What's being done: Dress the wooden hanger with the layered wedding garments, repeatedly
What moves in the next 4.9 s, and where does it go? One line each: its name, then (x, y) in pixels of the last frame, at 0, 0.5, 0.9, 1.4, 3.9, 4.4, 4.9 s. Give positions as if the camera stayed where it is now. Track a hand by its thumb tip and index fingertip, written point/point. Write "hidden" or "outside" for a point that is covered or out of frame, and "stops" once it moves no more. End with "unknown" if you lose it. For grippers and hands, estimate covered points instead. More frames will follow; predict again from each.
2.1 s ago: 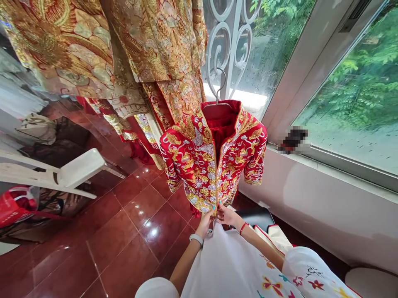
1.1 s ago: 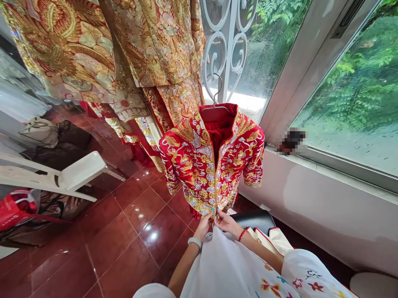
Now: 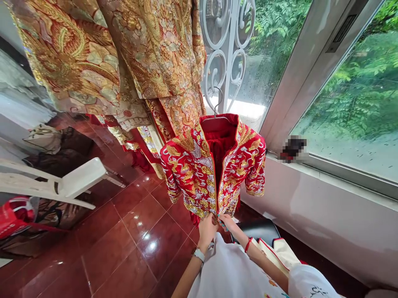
wooden hanger with black arms: hidden hidden hidden hidden hidden (302, 281) (269, 251)
left hand: (218, 222)/(216, 222) (218, 213)/(218, 216) (213, 212)/(215, 215) (167, 191)/(166, 187) unknown
right hand: (215, 217)/(220, 222) (216, 196)/(223, 201) (216, 146)/(221, 155) (258, 137)/(260, 134) unknown

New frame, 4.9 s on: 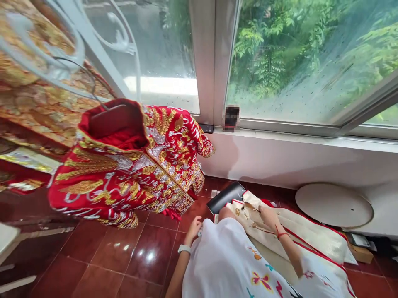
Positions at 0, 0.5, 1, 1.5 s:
wooden hanger with black arms: (236, 213) (200, 208) (169, 187) (101, 114)
left hand: (202, 223)/(201, 217) (172, 227)/(177, 221) (119, 224)/(128, 213) (28, 153)/(47, 150)
right hand: (259, 212)/(260, 213) (218, 212)/(213, 206) (146, 157)/(141, 158) (15, 10)/outside

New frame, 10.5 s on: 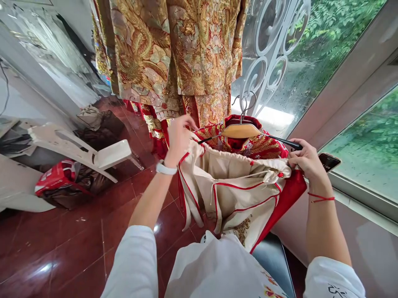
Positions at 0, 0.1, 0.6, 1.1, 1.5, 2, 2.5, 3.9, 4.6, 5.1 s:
wooden hanger with black arms: (241, 131) (246, 132) (243, 133) (247, 133) (257, 129) (256, 129) (251, 130) (238, 130) stops
cream skirt with red trim: (233, 195) (239, 197) (233, 197) (229, 203) (209, 214) (209, 205) (217, 205) (230, 201) (225, 192) (224, 185)
left hand: (190, 133)/(196, 128) (199, 136)/(210, 132) (206, 141)/(212, 141) (209, 146)/(214, 149) (224, 153)/(231, 153) (220, 152)/(227, 149) (199, 158)/(212, 141) unknown
right hand: (291, 163)/(290, 143) (289, 163)/(289, 145) (281, 159)/(283, 142) (276, 156)/(290, 135) (197, 190)/(182, 180) (228, 197)/(228, 187) (247, 206)/(242, 199) (276, 184)/(268, 173) (279, 145)/(278, 142) (283, 146)/(282, 143)

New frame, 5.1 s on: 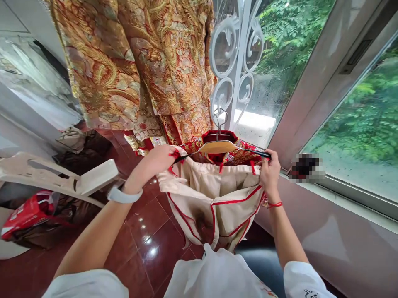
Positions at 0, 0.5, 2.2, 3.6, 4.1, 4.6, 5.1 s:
cream skirt with red trim: (211, 203) (217, 203) (227, 200) (225, 199) (210, 186) (216, 197) (213, 194)
right hand: (263, 156)/(262, 152) (278, 176)/(284, 169) (301, 148)/(283, 161) (272, 132)/(279, 139) (266, 163)/(262, 148) (261, 148)/(256, 146) (257, 157)/(239, 149)

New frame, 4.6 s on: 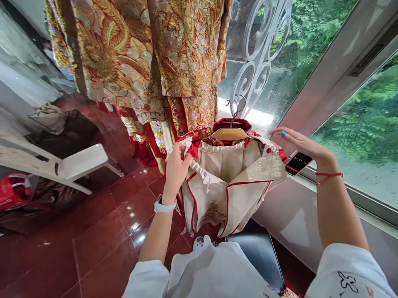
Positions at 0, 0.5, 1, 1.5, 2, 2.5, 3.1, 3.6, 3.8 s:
cream skirt with red trim: (225, 184) (222, 180) (221, 182) (223, 180) (223, 173) (222, 175) (216, 174) stops
left hand: (188, 154)/(187, 152) (166, 112)/(163, 113) (215, 153)/(217, 144) (208, 139)/(214, 128) (209, 192)/(209, 183) (220, 204)/(224, 197) (231, 205)/(230, 204) (230, 211)/(232, 213) (232, 212)/(229, 219)
right hand: (272, 139)/(264, 138) (263, 149)/(247, 140) (259, 153)/(260, 135) (264, 142)/(271, 151) (234, 191)/(232, 184) (229, 181)/(229, 182) (234, 206)/(234, 211) (235, 211)/(234, 217) (228, 214)/(229, 214)

